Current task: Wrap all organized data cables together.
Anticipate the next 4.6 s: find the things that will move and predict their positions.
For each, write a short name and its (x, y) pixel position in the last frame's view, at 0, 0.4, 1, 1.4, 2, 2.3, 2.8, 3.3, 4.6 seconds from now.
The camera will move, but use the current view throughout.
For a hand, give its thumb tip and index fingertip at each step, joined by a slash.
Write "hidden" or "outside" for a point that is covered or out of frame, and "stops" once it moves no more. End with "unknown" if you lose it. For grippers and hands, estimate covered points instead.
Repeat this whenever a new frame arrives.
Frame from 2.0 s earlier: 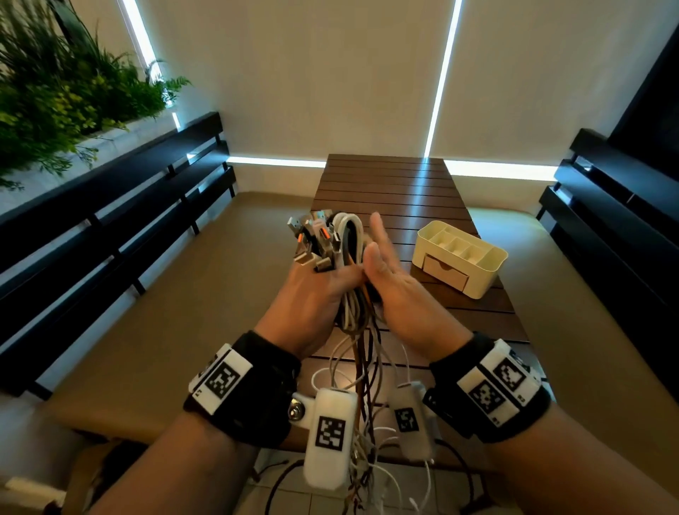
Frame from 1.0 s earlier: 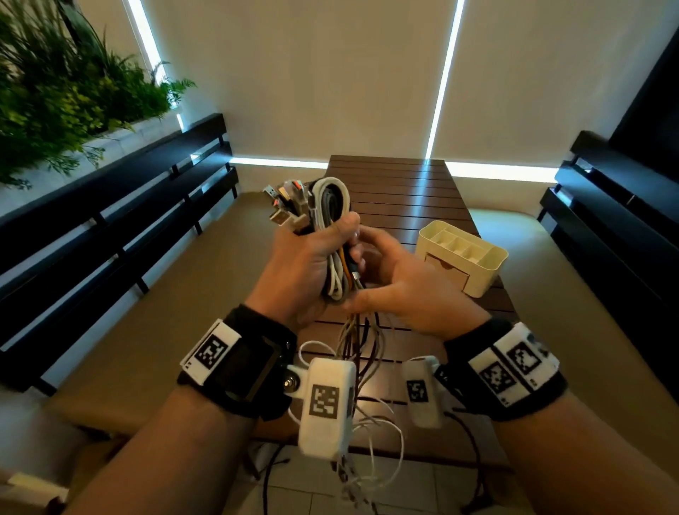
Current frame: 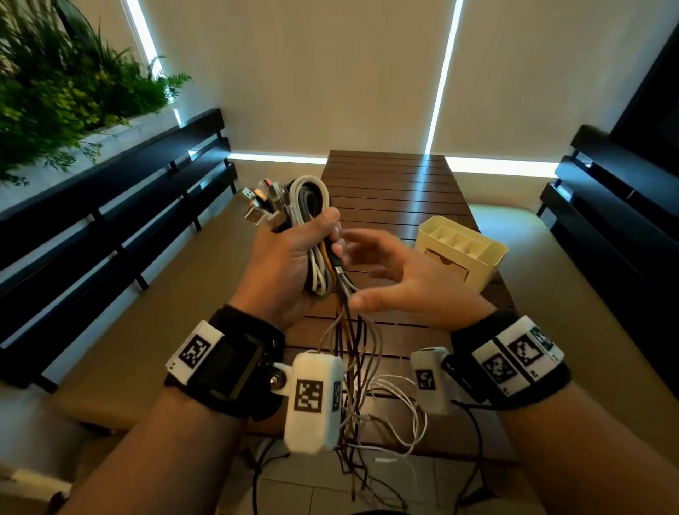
bundle of data cables: (313, 236) (255, 210) (295, 268) (328, 281) (355, 295) (360, 299) (328, 264) (365, 274) (346, 275)
left hand: (336, 213)/(331, 219) (277, 184)/(276, 185) (316, 254)/(313, 260) (349, 280)/(355, 274) (384, 297)/(389, 271) (397, 309)/(402, 287) (353, 257)/(347, 272) (388, 282)/(390, 278) (361, 284)/(373, 272)
right hand: (349, 307)/(342, 235) (322, 321)/(329, 325) (369, 256)/(366, 262) (360, 263)/(363, 268) (361, 268)/(369, 236) (368, 272)/(379, 242) (377, 330)/(376, 324) (389, 255)/(378, 223) (374, 237)/(345, 259)

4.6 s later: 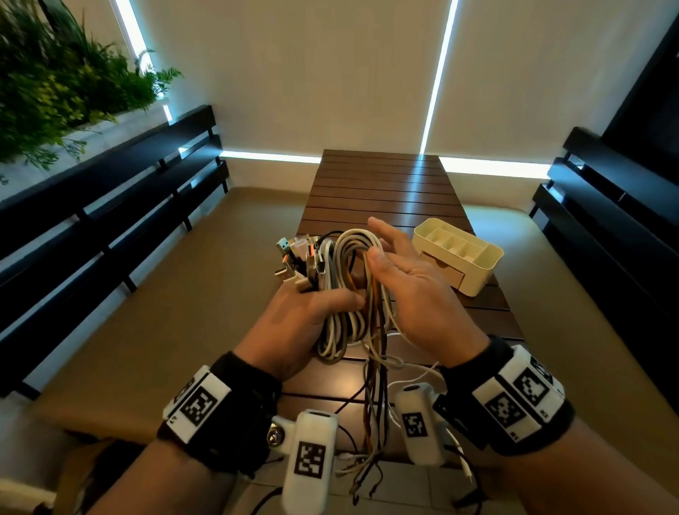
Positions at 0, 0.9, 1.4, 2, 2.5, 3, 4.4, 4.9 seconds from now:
bundle of data cables: (344, 287) (347, 273) (336, 271) (354, 272) (310, 250) (292, 248) (210, 214) (218, 216)
left hand: (359, 297)/(371, 283) (364, 279)/(373, 264) (354, 275)/(359, 262) (371, 281)/(375, 255) (336, 254)/(337, 246) (320, 253)/(320, 250) (235, 208)/(231, 207) (237, 210)/(236, 212)
right hand: (373, 247)/(342, 269) (375, 253)/(335, 259) (370, 274)/(360, 267) (361, 259)/(385, 248) (367, 297)/(367, 298) (420, 243)/(414, 252) (361, 298)/(360, 299) (346, 327)/(347, 312)

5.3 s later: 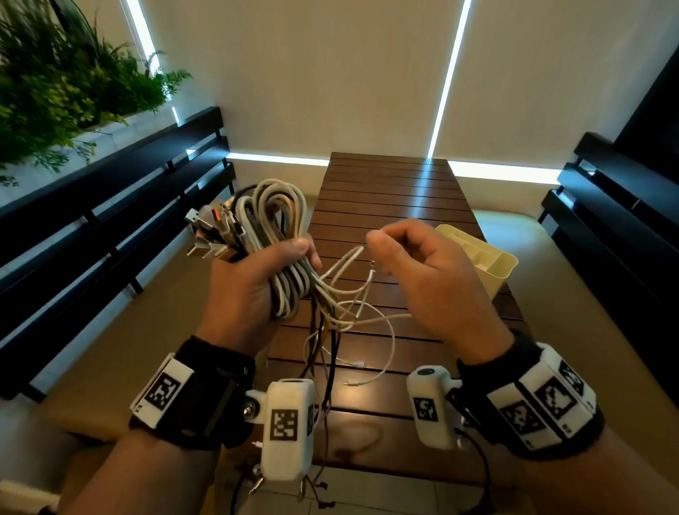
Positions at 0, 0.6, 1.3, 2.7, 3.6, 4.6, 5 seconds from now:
bundle of data cables: (278, 244) (285, 284) (311, 278) (300, 277) (265, 274) (251, 259) (248, 260)
left hand: (302, 245)/(310, 246) (317, 302)/(308, 296) (335, 289)/(332, 287) (330, 286)/(334, 284) (299, 289)/(300, 287) (277, 265)/(280, 264) (276, 262)/(276, 255)
right hand: (368, 238)/(367, 247) (424, 250)/(427, 247) (386, 325)/(386, 318) (384, 298)/(374, 293) (394, 331)/(389, 341) (376, 362)/(369, 278) (382, 372)/(379, 258)

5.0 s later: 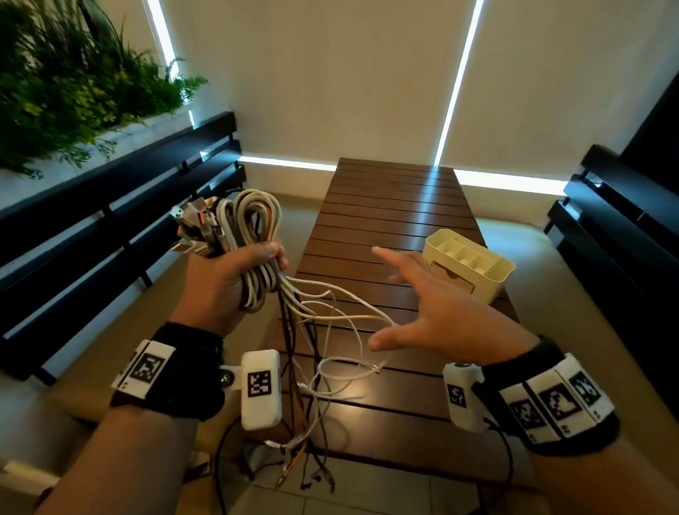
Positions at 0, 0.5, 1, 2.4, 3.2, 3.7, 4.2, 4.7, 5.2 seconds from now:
bundle of data cables: (249, 244) (288, 252) (309, 247) (335, 311) (337, 306) (354, 298) (375, 270) (350, 272) (344, 277)
left hand: (275, 248)/(275, 242) (310, 257)/(312, 253) (346, 258)/(339, 254) (351, 327)/(364, 310) (358, 310)/(362, 296) (376, 306)/(383, 281) (394, 271)/(394, 254) (366, 279)/(370, 273) (363, 278)/(365, 266)
right hand: (367, 351)/(370, 249) (342, 311)/(358, 230) (329, 336)/(328, 321) (362, 298)/(364, 265) (354, 319)/(351, 302) (377, 303)/(362, 300) (396, 288)/(422, 252) (375, 279)/(387, 220) (376, 284)/(387, 264)

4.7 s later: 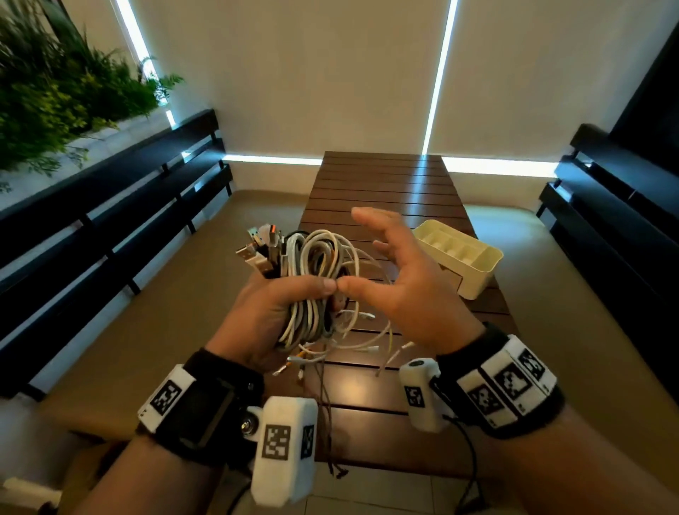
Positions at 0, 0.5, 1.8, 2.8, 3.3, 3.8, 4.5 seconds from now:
bundle of data cables: (313, 278) (306, 284) (311, 296) (319, 286) (333, 286) (332, 284) (318, 281)
left hand: (329, 285)/(337, 277) (324, 285)/(333, 270) (329, 324)/(349, 290) (337, 291)/(353, 274) (347, 289)/(350, 257) (355, 289)/(359, 267) (335, 289)/(339, 268)
right hand: (340, 284)/(350, 220) (338, 291)/(350, 268) (329, 315)/(316, 244) (368, 253)/(345, 268) (367, 258)/(345, 247) (355, 253)/(339, 228) (367, 265)/(354, 248)

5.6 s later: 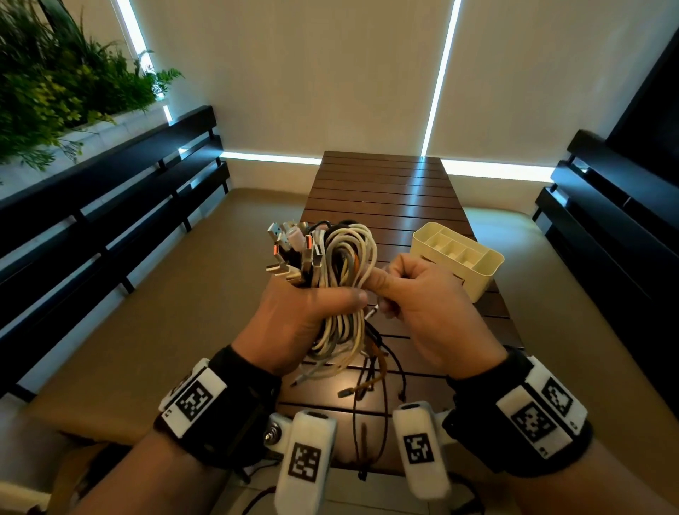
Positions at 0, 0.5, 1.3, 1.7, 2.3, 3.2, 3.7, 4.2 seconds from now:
bundle of data cables: (339, 285) (314, 272) (303, 282) (320, 285) (338, 310) (345, 307) (322, 284) (310, 283)
left hand: (366, 291)/(365, 273) (343, 276)/(339, 268) (329, 291)/(335, 290) (342, 290)/(353, 259) (359, 324)/(371, 298) (373, 322)/(381, 290) (353, 296)/(357, 282) (341, 296)/(343, 288)
right hand: (364, 270)/(385, 287) (329, 324)/(347, 311) (344, 315)/(344, 268) (354, 293)/(360, 265) (356, 297)/(363, 277) (364, 301)/(385, 279) (345, 320)/(348, 271) (334, 333)/(332, 300)

